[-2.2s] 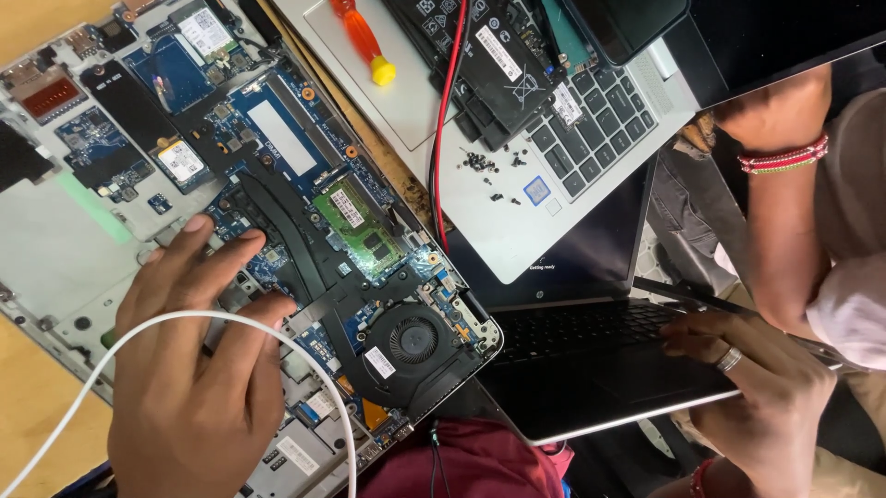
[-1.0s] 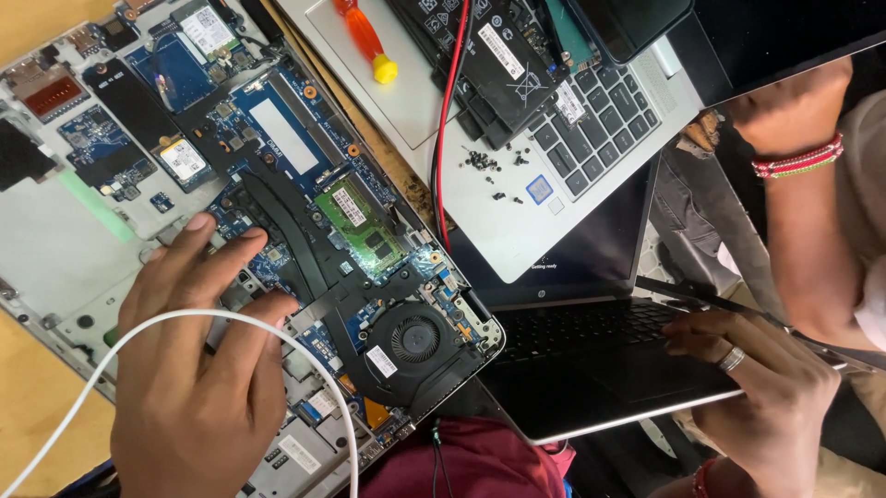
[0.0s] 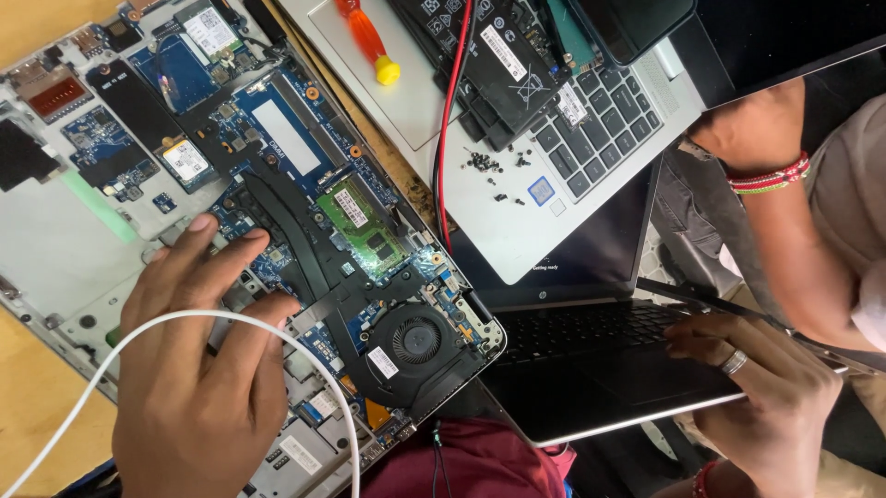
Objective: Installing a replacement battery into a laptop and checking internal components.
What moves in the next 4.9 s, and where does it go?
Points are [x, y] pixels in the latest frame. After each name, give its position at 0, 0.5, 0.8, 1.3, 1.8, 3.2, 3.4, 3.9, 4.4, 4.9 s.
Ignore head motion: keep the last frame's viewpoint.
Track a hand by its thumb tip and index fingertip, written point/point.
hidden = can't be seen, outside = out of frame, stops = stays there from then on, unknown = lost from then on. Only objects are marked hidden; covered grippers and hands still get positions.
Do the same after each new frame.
right hand: [695, 333]/[674, 361] [687, 332]/[674, 360] [684, 331]/[673, 360] [696, 329]/[676, 362] [699, 330]/[677, 361] [683, 336]/[676, 360] [685, 334]/[675, 359] [680, 335]/[677, 360] stops

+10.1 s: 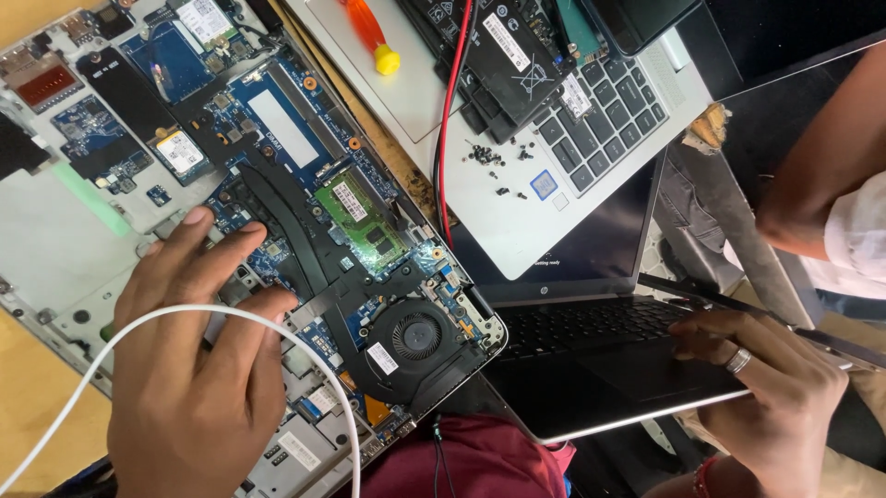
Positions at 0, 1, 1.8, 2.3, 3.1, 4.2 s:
left hand: [269, 309]/[288, 303] [269, 309]/[288, 303] [266, 309]/[288, 305] [269, 309]/[287, 303] [270, 310]/[289, 304] [309, 314]/[268, 290]

